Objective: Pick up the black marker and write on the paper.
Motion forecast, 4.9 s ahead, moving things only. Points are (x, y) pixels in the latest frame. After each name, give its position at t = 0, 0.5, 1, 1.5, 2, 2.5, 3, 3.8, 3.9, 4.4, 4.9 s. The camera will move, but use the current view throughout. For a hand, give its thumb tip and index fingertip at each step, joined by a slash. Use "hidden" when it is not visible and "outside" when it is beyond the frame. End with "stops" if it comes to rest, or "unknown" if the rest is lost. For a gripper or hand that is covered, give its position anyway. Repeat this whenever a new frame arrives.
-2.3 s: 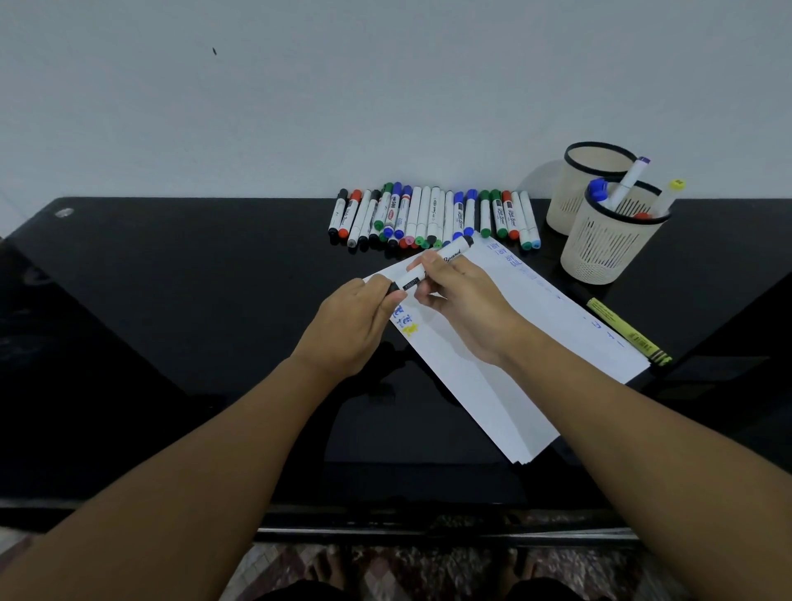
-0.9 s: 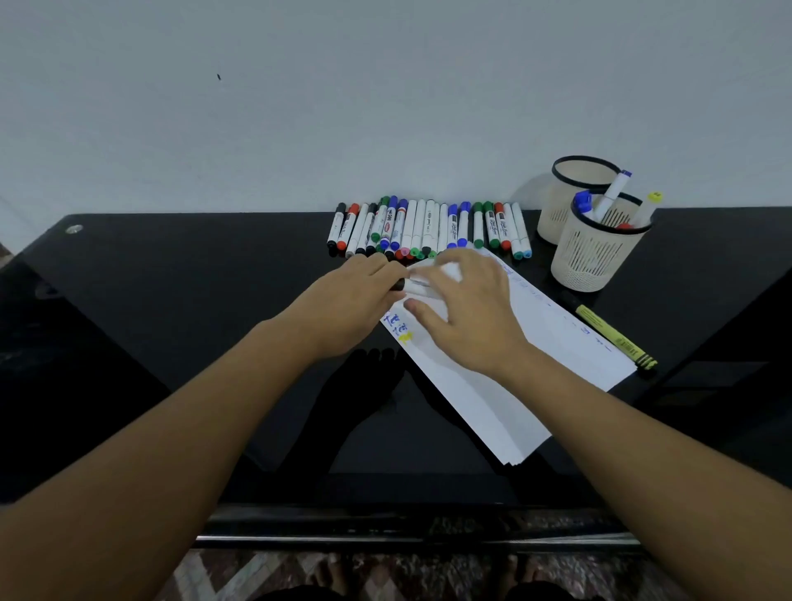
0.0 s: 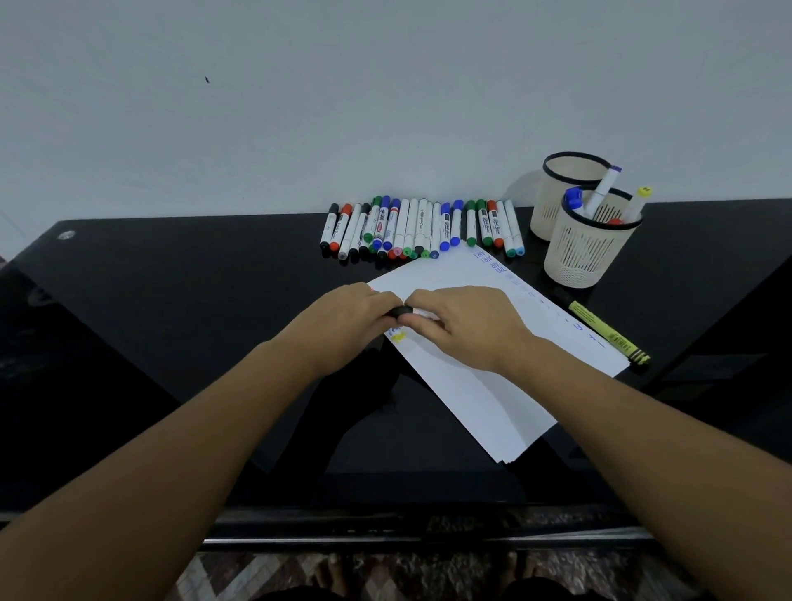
black whiteboard marker: (431, 316) (442, 322) (436, 316) (453, 297) (450, 312) (446, 322) stops
left hand: (399, 312)/(400, 307) (399, 310)/(399, 309) (361, 326)/(364, 300) (377, 330)/(374, 297) (378, 329)/(377, 305) stops
right hand: (406, 310)/(410, 309) (407, 316)/(427, 314) (440, 293)/(414, 283) (429, 295)/(415, 299) (413, 323)/(422, 314) (419, 323)/(420, 328) (416, 326)/(416, 333) (419, 326)/(422, 335) (421, 323)/(423, 333) stops

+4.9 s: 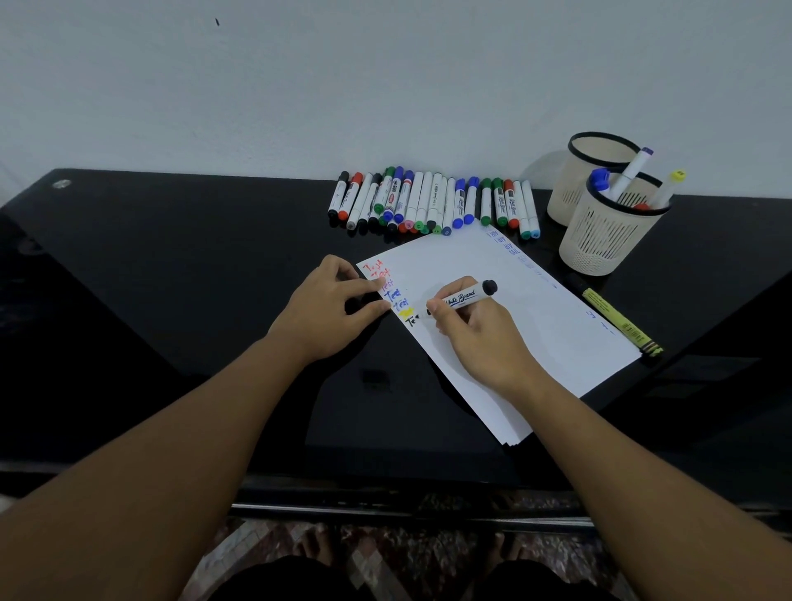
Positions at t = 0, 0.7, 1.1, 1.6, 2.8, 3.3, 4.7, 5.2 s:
black whiteboard marker: (460, 299) (464, 297) (465, 297) (463, 295) (449, 292) (458, 289) (486, 287) (656, 174)
left hand: (384, 299)/(380, 277) (383, 300)/(379, 277) (384, 301)/(380, 278) (348, 310)/(370, 279) (387, 289)/(395, 269) (415, 293)/(432, 276) (457, 295)/(453, 294) (433, 297)/(417, 246)
right hand: (434, 297)/(434, 304) (437, 295)/(442, 308) (436, 294)/(440, 306) (458, 317)/(443, 260) (450, 301)/(438, 282) (452, 289)/(443, 283) (511, 270)/(515, 257) (671, 149)/(682, 153)

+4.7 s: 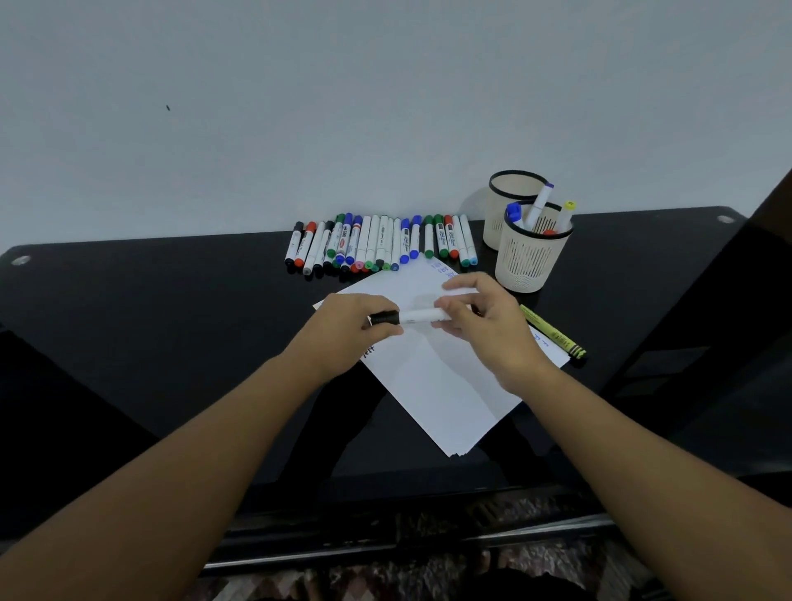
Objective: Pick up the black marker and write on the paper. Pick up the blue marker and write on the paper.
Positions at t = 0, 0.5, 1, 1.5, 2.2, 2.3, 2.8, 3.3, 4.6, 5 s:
black whiteboard marker: (423, 316) (538, 212) (541, 214) (534, 227) stops
blue whiteboard marker: (415, 237) (415, 237) (415, 237) (415, 237) (415, 237) (416, 239) (420, 262) (416, 288) (401, 322) (405, 331)
left hand: (400, 326)/(397, 325) (382, 330)/(364, 285) (373, 334)/(359, 303) (370, 331)/(353, 299) (357, 319)/(345, 297) (356, 318)/(344, 297) (357, 318)/(344, 295) (359, 318)/(346, 275) (368, 312)/(377, 280) (375, 321)/(383, 312)
right hand: (442, 300)/(445, 287) (546, 191)/(556, 193) (539, 202)/(542, 202) (463, 241)/(459, 236) (414, 266)/(419, 251) (416, 265)/(424, 255) (408, 272)/(425, 270) (415, 295)/(419, 287) (378, 316)/(379, 316) (380, 326)/(390, 327)

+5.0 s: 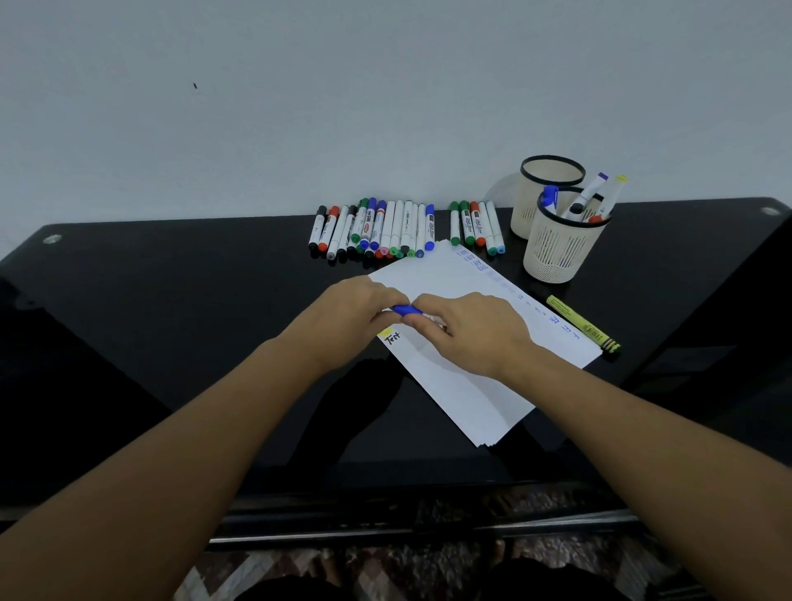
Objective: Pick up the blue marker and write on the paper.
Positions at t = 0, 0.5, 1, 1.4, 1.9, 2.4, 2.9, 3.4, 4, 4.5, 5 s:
left hand: (404, 307)/(412, 298) (359, 333)/(359, 313) (357, 330)/(360, 308) (354, 331)/(368, 312) stops
right hand: (410, 312)/(418, 314) (442, 308)/(415, 297) (419, 307)/(414, 312) (411, 322)/(412, 327) (410, 327)/(408, 331) (408, 329)/(406, 334) (409, 329)/(407, 335) (414, 329)/(412, 335) (418, 326)/(417, 330) stops

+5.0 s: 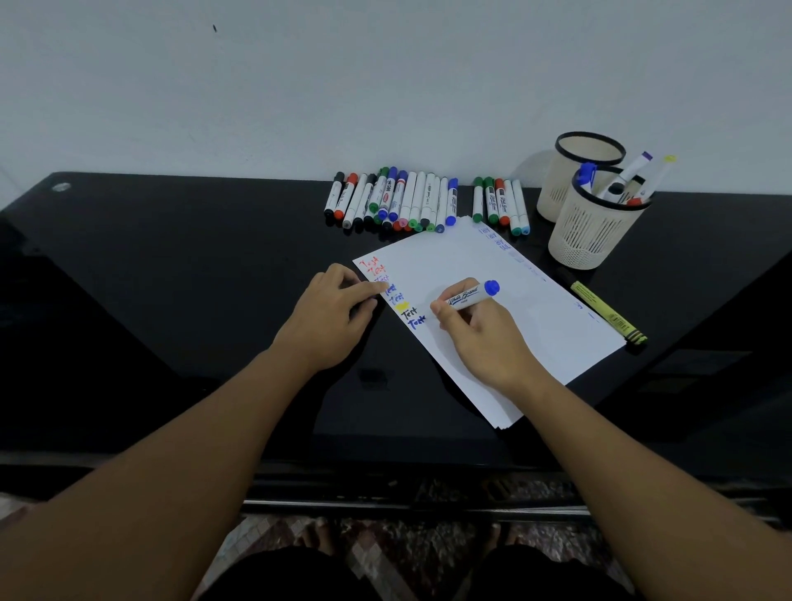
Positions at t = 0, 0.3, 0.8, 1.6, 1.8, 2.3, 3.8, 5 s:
blue whiteboard marker: (465, 299) (477, 295) (462, 288) (454, 278) (456, 293) (439, 295) (449, 305) (663, 162)
left hand: (369, 300)/(382, 280) (359, 296)/(372, 262) (359, 294)/(367, 275) (378, 283)/(387, 268) (387, 287)/(396, 267) (400, 296)/(410, 282) (416, 309)/(416, 301) (403, 312)/(391, 283)
right hand: (437, 298)/(436, 305) (448, 286)/(442, 284) (446, 271)/(436, 259) (442, 265)/(438, 280) (437, 292)/(433, 289) (430, 299)/(429, 294) (437, 314)/(431, 272) (680, 150)/(711, 115)

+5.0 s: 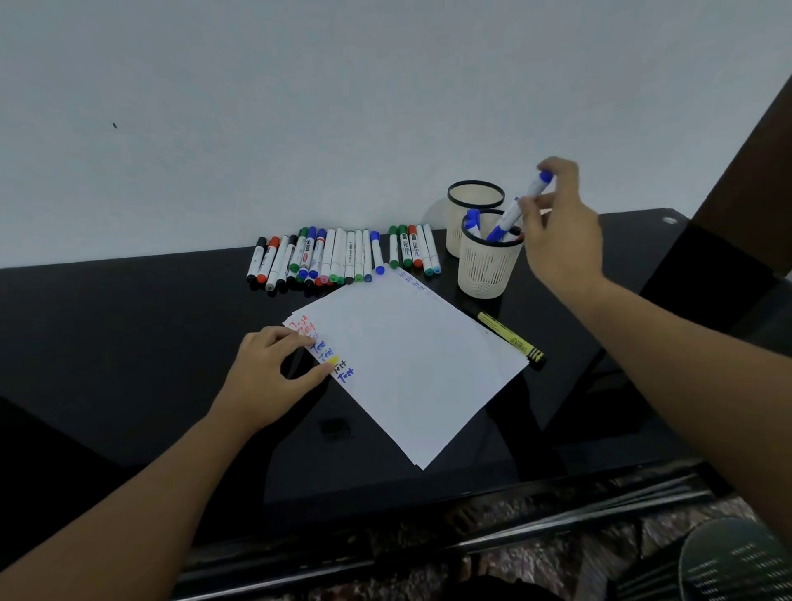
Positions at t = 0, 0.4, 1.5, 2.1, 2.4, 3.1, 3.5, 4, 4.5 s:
blue whiteboard marker: (520, 207) (493, 234) (504, 239) stops
blue whiteboard marker: (377, 252) (377, 252) (378, 254) (379, 256) (392, 275) (340, 322) (337, 319) (337, 319) (348, 313)
left hand: (326, 367)/(314, 339) (325, 366)/(313, 339) (326, 362)/(313, 334) (325, 362)/(312, 334) (327, 362)/(312, 334) (310, 347)/(306, 334) (310, 348)/(302, 356) (312, 346)/(298, 369) (327, 340)/(317, 350)
right hand: (528, 198)/(544, 169) (496, 228)/(498, 212) (372, 278)/(380, 279) (384, 277)/(376, 270) (394, 283)/(399, 278) (343, 302)/(343, 312) (328, 304)/(329, 327) (332, 307)/(336, 323) (325, 306)/(335, 323)

